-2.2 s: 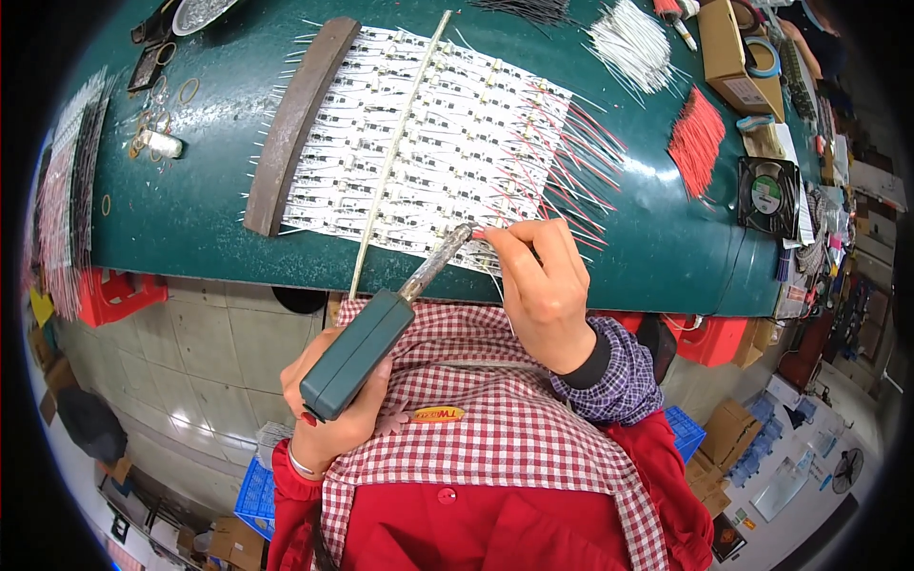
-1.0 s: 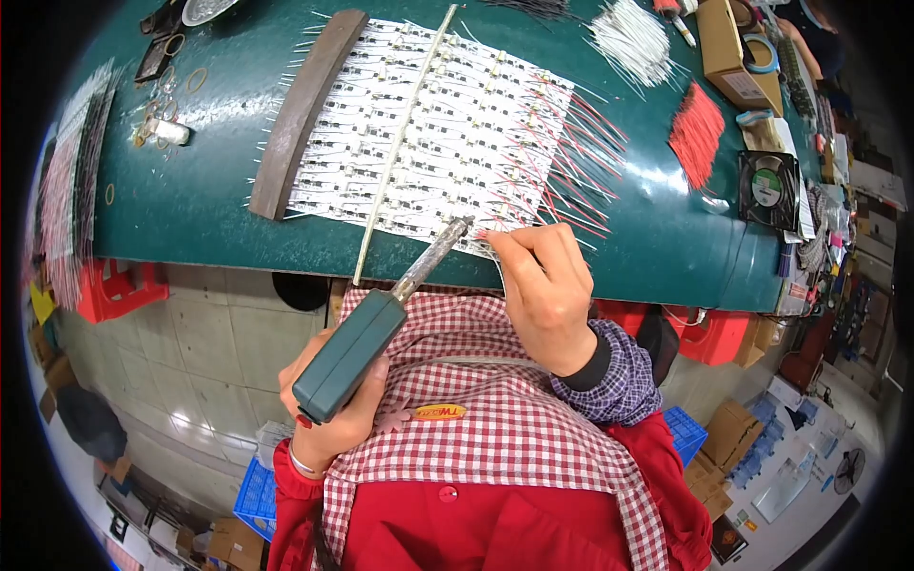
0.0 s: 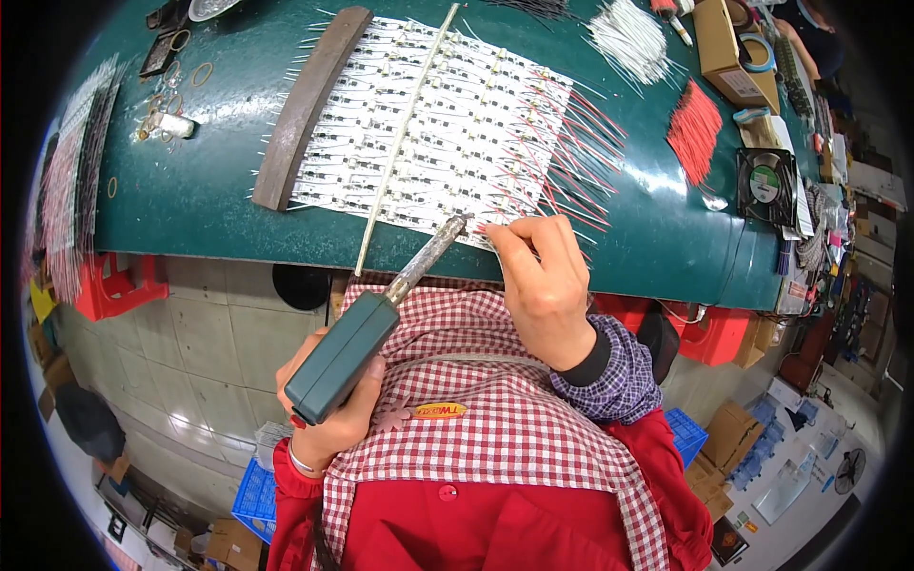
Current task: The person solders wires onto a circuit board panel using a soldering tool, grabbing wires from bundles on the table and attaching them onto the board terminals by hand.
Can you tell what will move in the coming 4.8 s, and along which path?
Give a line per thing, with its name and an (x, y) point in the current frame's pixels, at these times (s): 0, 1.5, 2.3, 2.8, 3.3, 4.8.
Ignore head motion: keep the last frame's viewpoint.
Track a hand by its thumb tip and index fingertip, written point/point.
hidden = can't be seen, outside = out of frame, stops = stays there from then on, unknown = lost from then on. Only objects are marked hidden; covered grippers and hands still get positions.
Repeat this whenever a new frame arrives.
dark green soldering gun: (358, 333) (279, 323) (189, 133) (203, 127) stops
long thin white stick: (398, 137) (398, 137) (398, 137) (397, 115) (371, 317) (389, 302)
small bunch of red wires: (484, 228) (476, 244) (678, 149) hidden hidden hidden
left hand: (372, 368)/(363, 345) (312, 362)/(289, 324) (190, 173)/(172, 188) (353, 238)/(340, 241) (360, 420)/(355, 418) (377, 411)/(374, 398)
right hand: (507, 255)/(498, 225) (494, 266)/(485, 242) (684, 158)/(684, 150) (639, 141)/(643, 123) (424, 225)/(423, 215) (456, 191)/(457, 181)

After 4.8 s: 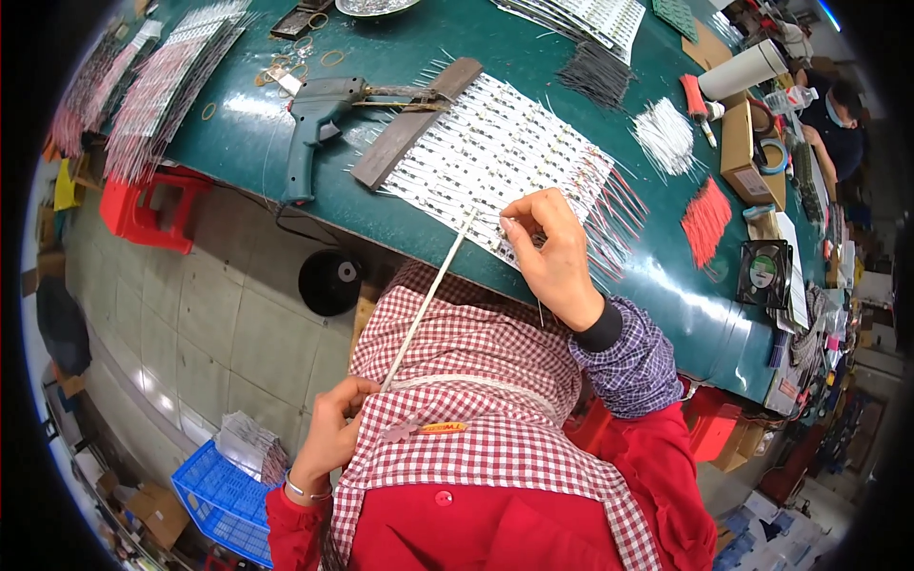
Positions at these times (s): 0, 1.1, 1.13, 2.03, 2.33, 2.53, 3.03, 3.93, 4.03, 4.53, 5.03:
long thin white stick: (427, 301) (434, 297) (434, 296) (499, 182) (511, 183) (524, 194) (516, 193) (514, 193) (518, 195) (471, 158) (438, 157)
left hand: (377, 406)/(377, 395) (383, 410)/(379, 396) (385, 406)/(382, 393) (449, 274)/(446, 274) (467, 266)/(465, 263) (483, 284)/(487, 265) (463, 270)/(480, 222) (462, 287)/(489, 202) (461, 285)/(491, 200) (432, 271)/(458, 187) (404, 229)/(408, 181)
right hand: (509, 224)/(512, 216) (492, 223)/(496, 213) (492, 225)/(497, 215) (555, 108)/(547, 103) (556, 107)/(557, 108) (560, 124)/(565, 126) (544, 130)/(551, 126) (527, 160)/(546, 131) (526, 166)/(545, 135) (587, 115)/(595, 104) (585, 110)/(593, 87)

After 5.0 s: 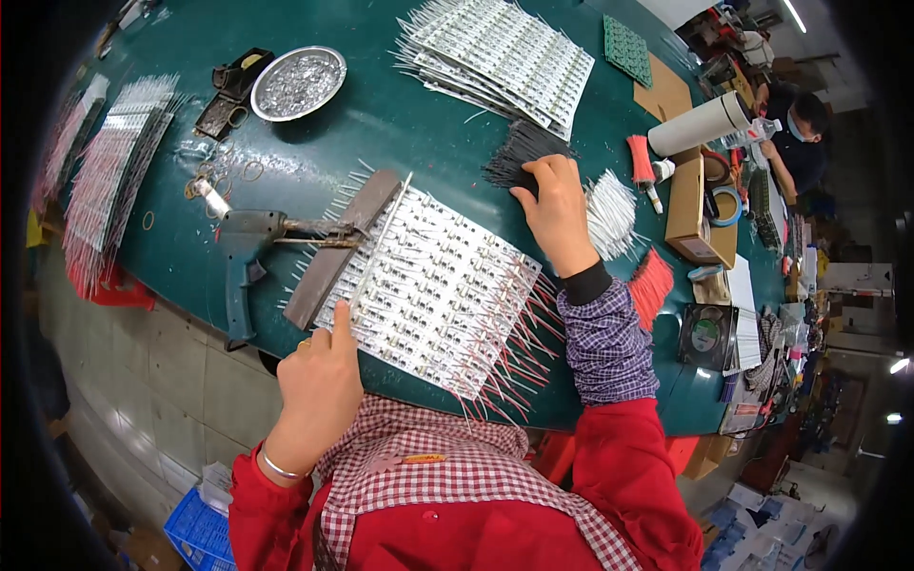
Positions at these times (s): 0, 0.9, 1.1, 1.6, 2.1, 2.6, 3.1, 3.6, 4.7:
dark green soldering gun: (251, 233) (251, 230) (242, 230) (206, 267) (171, 320) (321, 270) (387, 293) (405, 290) (392, 303)
small bunch of black wires: hidden (528, 171) (527, 172) (483, 188) (483, 186) (487, 231) (487, 236) (486, 237) (482, 251)
left hand: (343, 346)/(341, 301) (247, 282)/(216, 253) (249, 290)/(232, 262) (241, 326)/(226, 268) (229, 379)/(198, 312) (344, 321)/(323, 274) (405, 345)/(388, 322) (410, 334)/(401, 314) (400, 344)/(394, 323)
right hand: (518, 192)/(527, 168) (530, 177)/(532, 173) (533, 180)/(535, 176) (497, 211)/(499, 210) (500, 212)/(499, 209) (505, 244)/(494, 232) (514, 257)/(497, 234) (509, 256)/(495, 233) (504, 271)/(494, 245)

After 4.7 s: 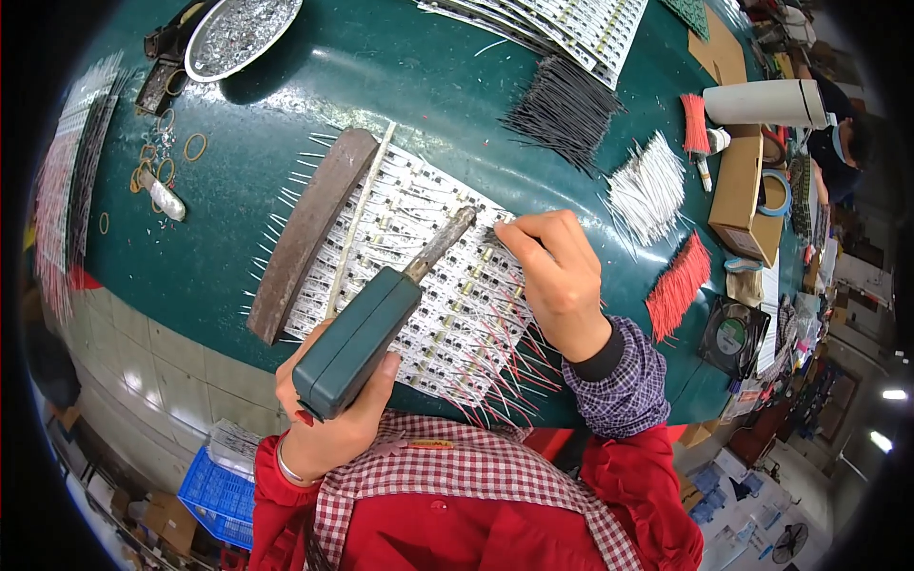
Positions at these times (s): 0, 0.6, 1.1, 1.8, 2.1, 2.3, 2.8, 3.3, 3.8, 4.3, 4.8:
dark green soldering gun: (374, 320) (388, 323) (366, 335) (372, 344) (380, 342) (373, 347) (359, 358) (371, 358) (350, 370) (362, 374) (365, 372)
small bunch of black wires: (494, 231) (491, 228) (494, 231) (479, 248) (478, 247) (477, 247) (475, 264) (471, 263) (473, 264) (463, 279) (461, 277)
left hand: (388, 360)/(380, 335) (395, 364)/(383, 344) (385, 372)/(372, 344) (381, 380)/(371, 354) (388, 380)/(375, 359) (383, 384)/(373, 361) (375, 393)/(364, 368) (383, 395)/(370, 373) (369, 404)/(357, 378) (374, 411)/(361, 387) (376, 407)/(364, 387)
right hand: (521, 256)/(510, 227) (519, 255)/(505, 225) (521, 255)/(509, 225) (511, 272)/(494, 245) (508, 273)/(493, 245) (507, 273)/(493, 245) (505, 287)/(488, 262) (502, 285)/(485, 261) (500, 289)/(486, 263) (494, 299)/(477, 277) (490, 298)/(473, 275)

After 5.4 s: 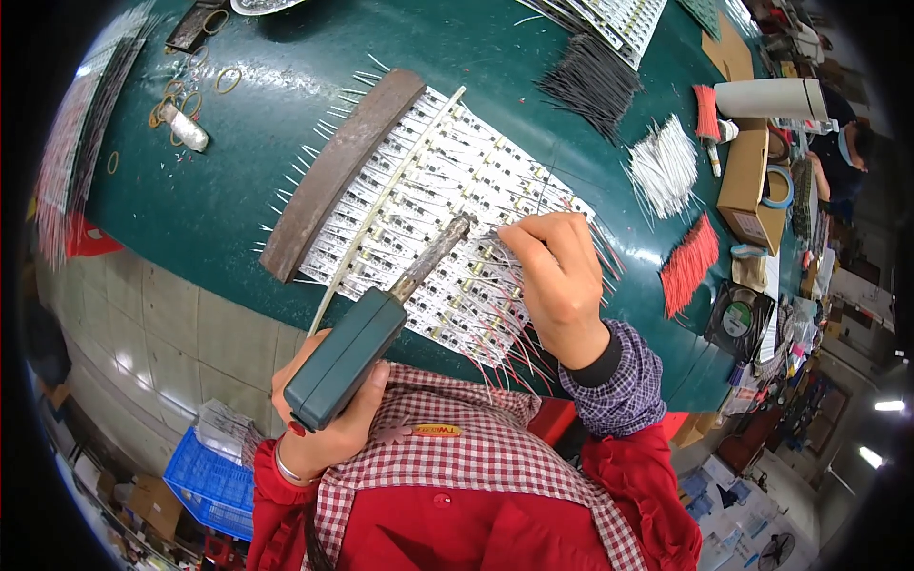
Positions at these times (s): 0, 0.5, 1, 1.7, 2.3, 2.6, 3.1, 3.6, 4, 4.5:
dark green soldering gun: (361, 337) (370, 341) (375, 339) (356, 358) (368, 356) (349, 366) (353, 371) (362, 368) (342, 378) (351, 382)
small bunch of black wires: (496, 234) (481, 244) (480, 244) (475, 260) (471, 258) (472, 258) (465, 274) (466, 273) (466, 274) (456, 287)
left hand: (375, 373)/(366, 348) (377, 379)/(366, 353) (381, 375)/(369, 354) (368, 393)/(356, 365) (375, 387)/(359, 362) (365, 400)/(355, 372) (364, 404)/(354, 378) (371, 402)/(359, 380) (360, 409)/(350, 386) (363, 413)/(352, 391)
right hand: (521, 258)/(508, 229) (512, 261)/(492, 242) (511, 266)/(492, 242) (506, 281)/(489, 257) (500, 283)/(484, 257) (499, 283)/(485, 257) (501, 296)/(479, 273) (500, 295)/(477, 271) (496, 295)/(478, 272) (490, 308)/(469, 289)

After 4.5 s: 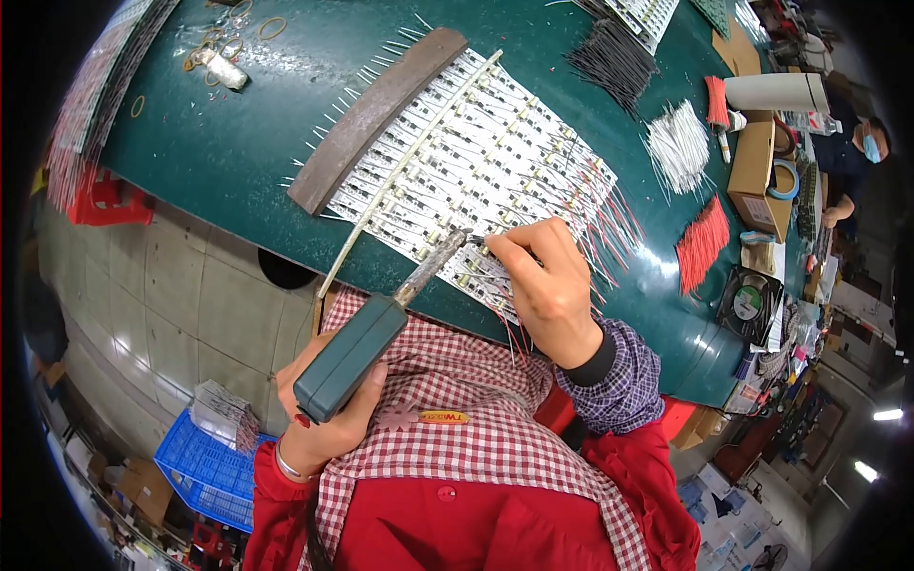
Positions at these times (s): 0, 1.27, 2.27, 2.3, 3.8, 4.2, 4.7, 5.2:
dark green soldering gun: (366, 337) (374, 334) (355, 351) (355, 351) (353, 362) (359, 362) (337, 360) (316, 328)
small bunch of black wires: (483, 241) (487, 240) (477, 257) (477, 257) (468, 266) (469, 267) (473, 271) (558, 147)
left hand: (375, 371)/(366, 347) (380, 373)/(373, 349) (368, 383)/(359, 360) (369, 384)/(360, 361) (364, 395)/(356, 370) (370, 393)/(360, 372) (362, 388)/(349, 362) (346, 356)/(336, 322)
right hand: (514, 266)/(496, 241) (514, 259)/(496, 239) (505, 270)/(491, 255) (504, 270)/(490, 255) (493, 277)/(481, 268) (493, 276)/(481, 267) (499, 281)/(490, 272) (578, 162)/(568, 144)

